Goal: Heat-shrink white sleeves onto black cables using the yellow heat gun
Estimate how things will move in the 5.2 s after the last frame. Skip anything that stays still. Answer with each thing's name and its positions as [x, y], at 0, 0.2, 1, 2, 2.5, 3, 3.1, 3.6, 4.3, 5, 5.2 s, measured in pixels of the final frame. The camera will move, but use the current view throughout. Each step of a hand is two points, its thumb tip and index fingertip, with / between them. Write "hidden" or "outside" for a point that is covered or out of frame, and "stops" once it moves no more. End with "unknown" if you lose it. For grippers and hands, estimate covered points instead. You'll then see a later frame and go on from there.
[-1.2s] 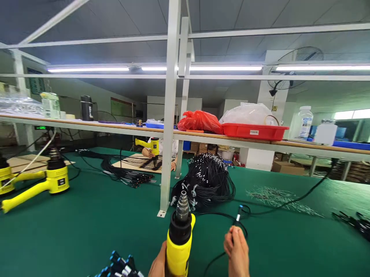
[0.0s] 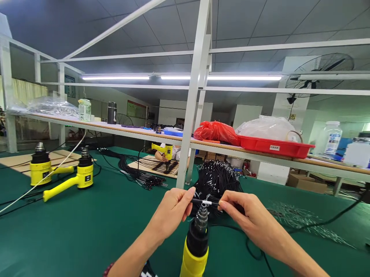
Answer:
left hand: [196, 187]/[188, 217] [195, 185]/[187, 212] [200, 193]/[193, 205] [197, 191]/[191, 214] [199, 195]/[194, 207] [197, 194]/[191, 208] [196, 192]/[188, 212] [198, 193]/[193, 204] [198, 197]/[195, 202] [198, 194]/[194, 204] [198, 190]/[188, 211]
right hand: [219, 201]/[227, 217] [215, 199]/[221, 214] [215, 200]/[219, 212] [214, 202]/[216, 211] [214, 202]/[216, 212] [212, 200]/[215, 213] [213, 200]/[215, 215] [213, 202]/[217, 212] [214, 203]/[215, 209] [213, 201]/[217, 212] [214, 200]/[219, 219]

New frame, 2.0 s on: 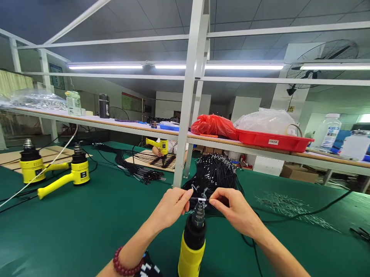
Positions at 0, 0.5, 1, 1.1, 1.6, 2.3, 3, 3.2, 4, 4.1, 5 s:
left hand: [194, 189]/[187, 212] [195, 193]/[190, 204] [193, 192]/[187, 205] [192, 190]/[184, 210] [194, 191]/[190, 202] [194, 195]/[192, 199] [195, 192]/[190, 201] [194, 188]/[184, 209] [194, 190]/[184, 210] [194, 191]/[187, 205] [193, 188]/[186, 209]
right hand: [211, 199]/[212, 208] [210, 199]/[212, 209] [209, 198]/[211, 210] [210, 197]/[211, 212] [209, 199]/[213, 209] [211, 200]/[212, 206] [210, 198]/[213, 209] [210, 197]/[215, 216] [210, 197]/[215, 212] stops

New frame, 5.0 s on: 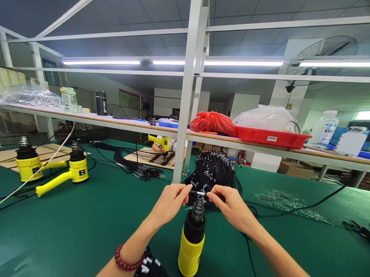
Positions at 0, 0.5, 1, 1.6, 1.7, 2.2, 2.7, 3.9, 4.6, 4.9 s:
black cable with white sleeve: [201, 193] [201, 194] [202, 192] [270, 214] [234, 257] stops
black cable with white sleeve: hidden hidden hidden hidden hidden [166, 262] [170, 273] [201, 200] [201, 195] [201, 194]
left hand: [192, 184]/[186, 204] [192, 187]/[188, 200] [191, 186]/[190, 196] [148, 255]/[159, 249] [147, 261]/[157, 257] [161, 255]/[160, 259] unknown
right hand: [208, 192]/[213, 205] [208, 193]/[214, 205] [209, 192]/[214, 205] [266, 225]/[264, 230] [269, 247]/[276, 256] outside outside [209, 197]/[220, 207] [207, 193]/[216, 201] [207, 194]/[215, 201]

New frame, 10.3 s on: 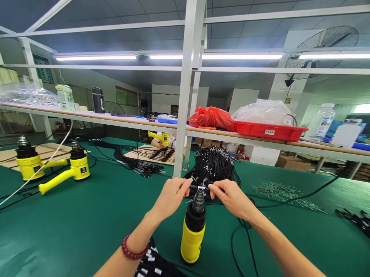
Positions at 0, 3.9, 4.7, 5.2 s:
black cable with white sleeve: [201, 188] [256, 211] stops
black cable with white sleeve: hidden [201, 240] [202, 187] [200, 187]
right hand: [209, 185]/[214, 201] [213, 245]/[215, 247] [208, 185]/[215, 193] [206, 185]/[212, 191]

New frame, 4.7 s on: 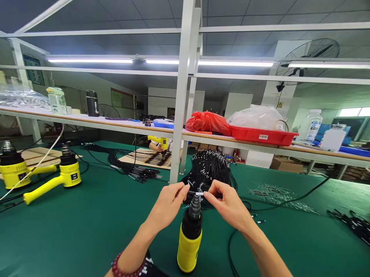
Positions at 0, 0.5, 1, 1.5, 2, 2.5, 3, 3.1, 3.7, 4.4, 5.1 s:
black cable with white sleeve: [199, 194] [197, 193] [198, 193] [198, 192] [199, 192] [197, 192] [197, 192] [197, 192] [197, 191] [196, 192] [258, 200]
left hand: [190, 184]/[183, 201] [190, 185]/[183, 201] [190, 186]/[184, 199] [189, 188]/[187, 196] [190, 187]/[186, 198] [191, 185]/[184, 199] [190, 189]/[188, 194] [190, 190]/[188, 193] [189, 187]/[187, 193] [187, 183]/[183, 196] [158, 227]/[162, 228]
right hand: [205, 192]/[212, 200] [203, 191]/[209, 198] [204, 191]/[209, 198] [205, 192]/[205, 200] [207, 193]/[206, 199] [206, 191]/[205, 201] [206, 192]/[205, 198] [206, 193]/[205, 197] [205, 194]/[207, 199] [204, 192]/[206, 203] [256, 204]/[255, 215]

